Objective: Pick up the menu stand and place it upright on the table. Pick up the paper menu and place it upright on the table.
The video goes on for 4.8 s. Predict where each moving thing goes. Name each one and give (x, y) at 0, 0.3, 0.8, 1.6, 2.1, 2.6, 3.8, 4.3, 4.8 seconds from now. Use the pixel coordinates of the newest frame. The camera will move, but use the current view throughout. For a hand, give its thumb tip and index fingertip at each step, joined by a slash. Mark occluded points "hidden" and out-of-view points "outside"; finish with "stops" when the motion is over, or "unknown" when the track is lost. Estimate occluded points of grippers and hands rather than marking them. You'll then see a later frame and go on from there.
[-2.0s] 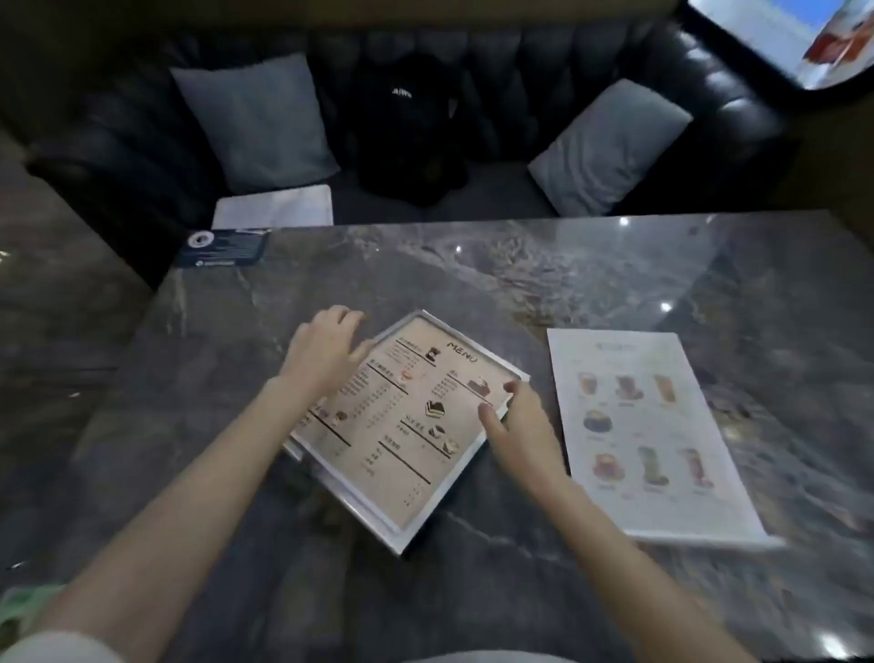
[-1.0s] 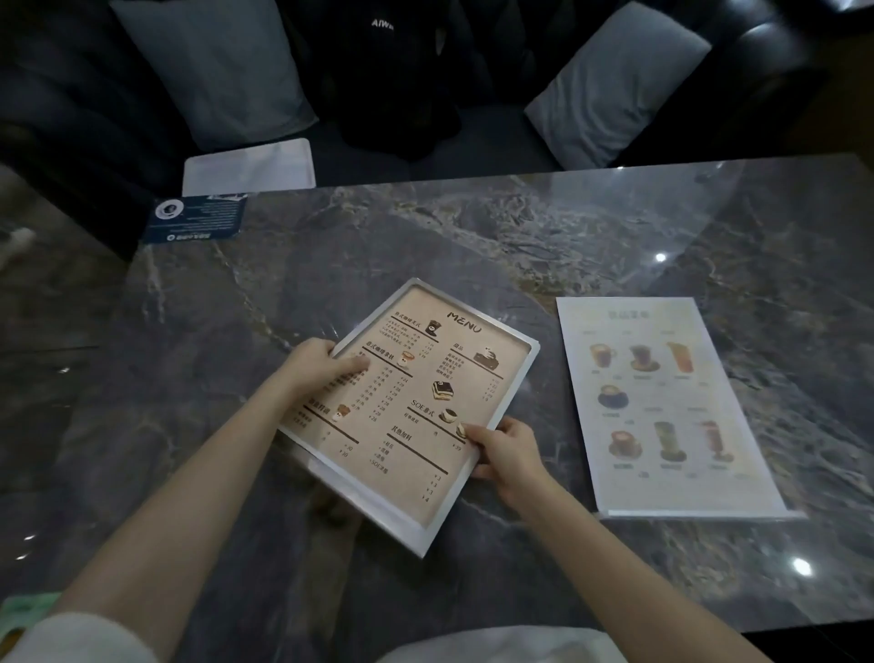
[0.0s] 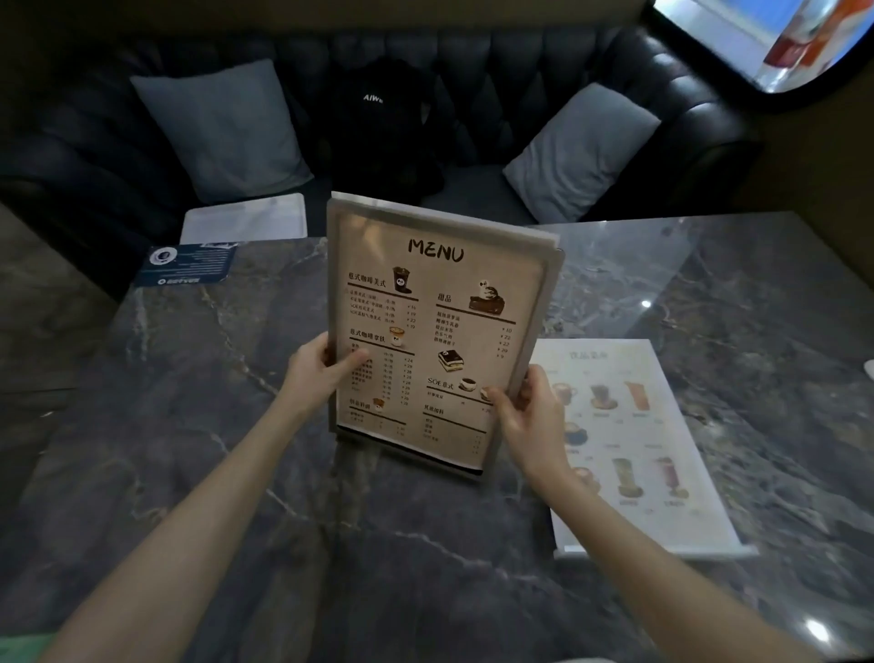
metal-framed brown menu stand: (432, 342) (425, 352) (419, 365) stops
white paper drinks menu: (624, 437) (624, 437) (624, 437) (624, 437) (624, 437) (624, 436) (753, 378) outside outside
left hand: (369, 350)/(364, 343) (363, 359)/(360, 348) (361, 371)/(348, 352) (331, 336)/(308, 312) (568, 485)/(565, 454) (551, 471)/(535, 463) (669, 400)/(649, 386) (759, 361)/(742, 364) outside
right hand: (488, 389)/(501, 380) (485, 399)/(500, 395) (482, 413)/(496, 399) (520, 415)/(515, 399) (685, 452)/(673, 417) (691, 477)/(695, 461) (803, 437)/(788, 418) outside outside

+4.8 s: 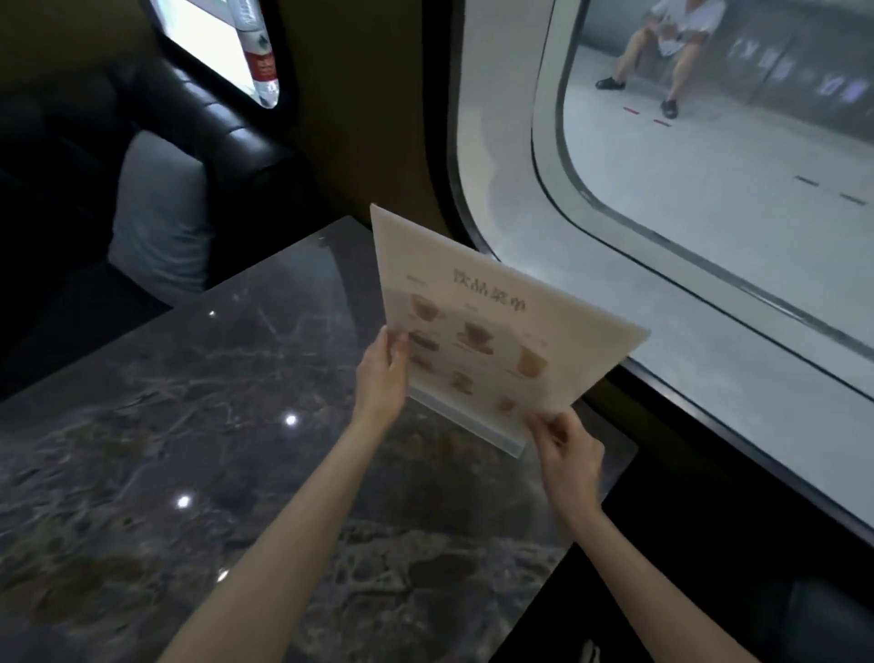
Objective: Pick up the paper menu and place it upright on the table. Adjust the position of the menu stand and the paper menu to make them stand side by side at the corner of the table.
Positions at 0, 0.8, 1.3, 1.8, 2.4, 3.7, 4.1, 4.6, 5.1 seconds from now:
white paper drinks menu: (477, 349) (527, 310) (523, 312) (531, 303) (556, 323) stops
left hand: (404, 331)/(410, 329) (482, 284)/(487, 286) (483, 289)/(481, 284) (465, 334)/(452, 327) (213, 503)/(205, 468) outside outside outside outside
right hand: (531, 416)/(532, 416) (575, 376)/(580, 386) (574, 373)/(575, 381) (549, 400)/(559, 424) (278, 476)/(287, 430) outside outside outside (108, 603)/(113, 579)

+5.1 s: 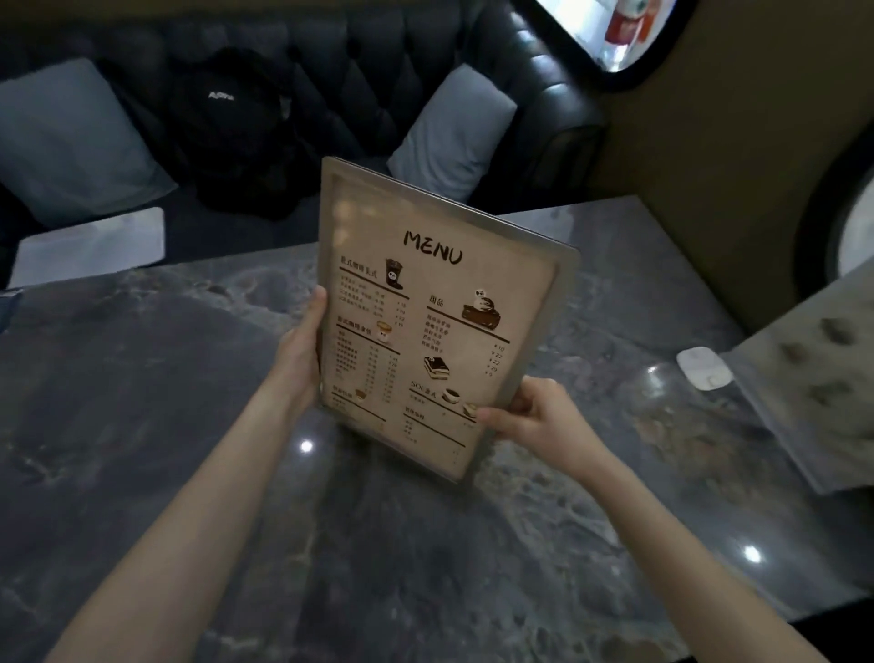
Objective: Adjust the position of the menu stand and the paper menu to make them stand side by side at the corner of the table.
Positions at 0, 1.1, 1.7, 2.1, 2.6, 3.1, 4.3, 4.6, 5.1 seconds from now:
metal-framed brown menu stand: (419, 332) (757, 204) (768, 210) (762, 210) (759, 213) (752, 218) (794, 205) (808, 206) (828, 204)
left hand: (328, 290)/(364, 300) (683, 161)/(676, 190) (708, 167)/(698, 195) (696, 170)/(690, 195) (678, 271)/(665, 259) (690, 315)/(688, 318) (701, 285)/(696, 297) (708, 295)/(722, 300) (721, 310)/(710, 303)
right hand: (477, 413)/(474, 399) (757, 285)/(753, 273) (751, 286)/(751, 280) (753, 283)/(755, 274) (757, 280)/(757, 274) (805, 248)/(788, 252) outside outside outside

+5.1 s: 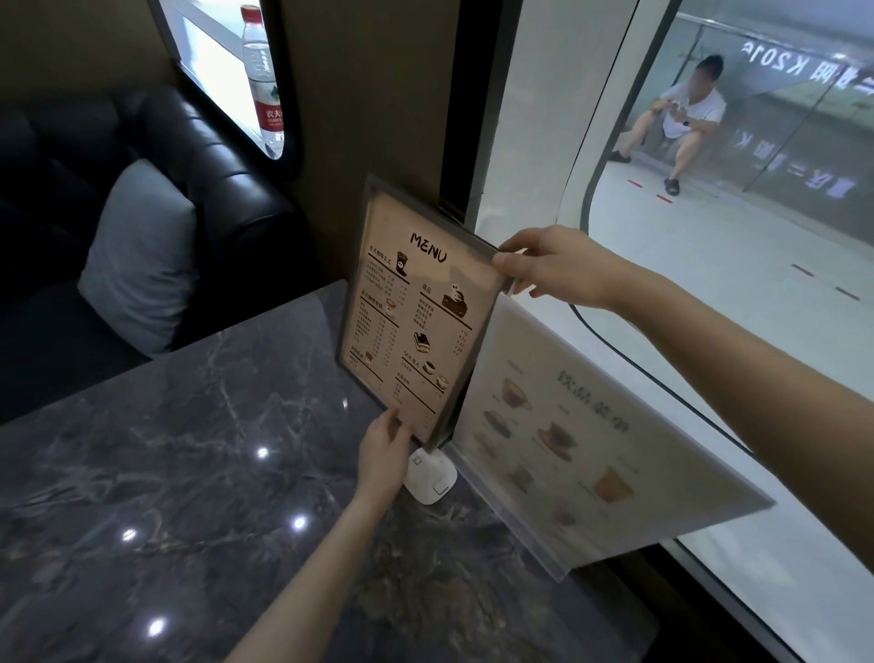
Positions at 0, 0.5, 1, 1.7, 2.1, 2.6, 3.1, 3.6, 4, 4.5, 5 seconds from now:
white paper drinks menu: (560, 448) (560, 450) (565, 437) (563, 424) (565, 424) (563, 425) (563, 426) stops
left hand: (408, 419)/(406, 405) (493, 515)/(482, 465) (493, 516)/(475, 467) (489, 511)/(470, 463) (487, 509)/(471, 462) (486, 512)/(469, 463) (488, 507)/(474, 459) (479, 512)/(470, 462) (482, 519)/(468, 466) stops
right hand: (490, 251)/(492, 254) (545, 335)/(549, 342) (586, 308)/(578, 320) (582, 295)/(571, 310) (582, 293)/(575, 307) (576, 298)/(560, 296) (566, 302)/(550, 297) (574, 299)/(558, 305) (576, 309)/(557, 312) (551, 303)/(544, 299) (553, 299)/(555, 293)

